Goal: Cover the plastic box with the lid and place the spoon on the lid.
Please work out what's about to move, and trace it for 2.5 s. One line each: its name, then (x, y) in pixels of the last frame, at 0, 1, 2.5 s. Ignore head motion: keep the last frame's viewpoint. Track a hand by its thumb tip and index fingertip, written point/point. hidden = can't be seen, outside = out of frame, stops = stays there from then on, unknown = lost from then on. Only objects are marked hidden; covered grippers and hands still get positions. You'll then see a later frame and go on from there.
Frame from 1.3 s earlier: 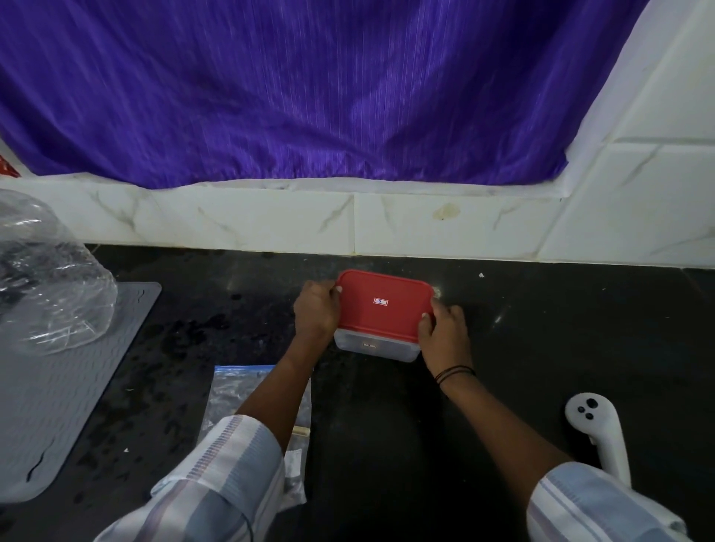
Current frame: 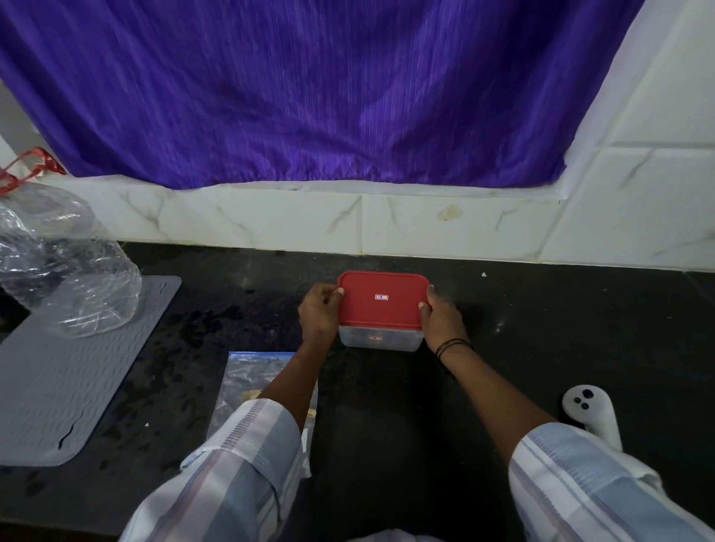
small wooden spoon: (257, 397) (227, 415) (392, 303)
left hand: (339, 289)/(337, 293) (238, 402)/(236, 403) (339, 318)/(336, 311)
right hand: (423, 303)/(429, 287) (281, 412)/(280, 395) (405, 303)/(403, 303)

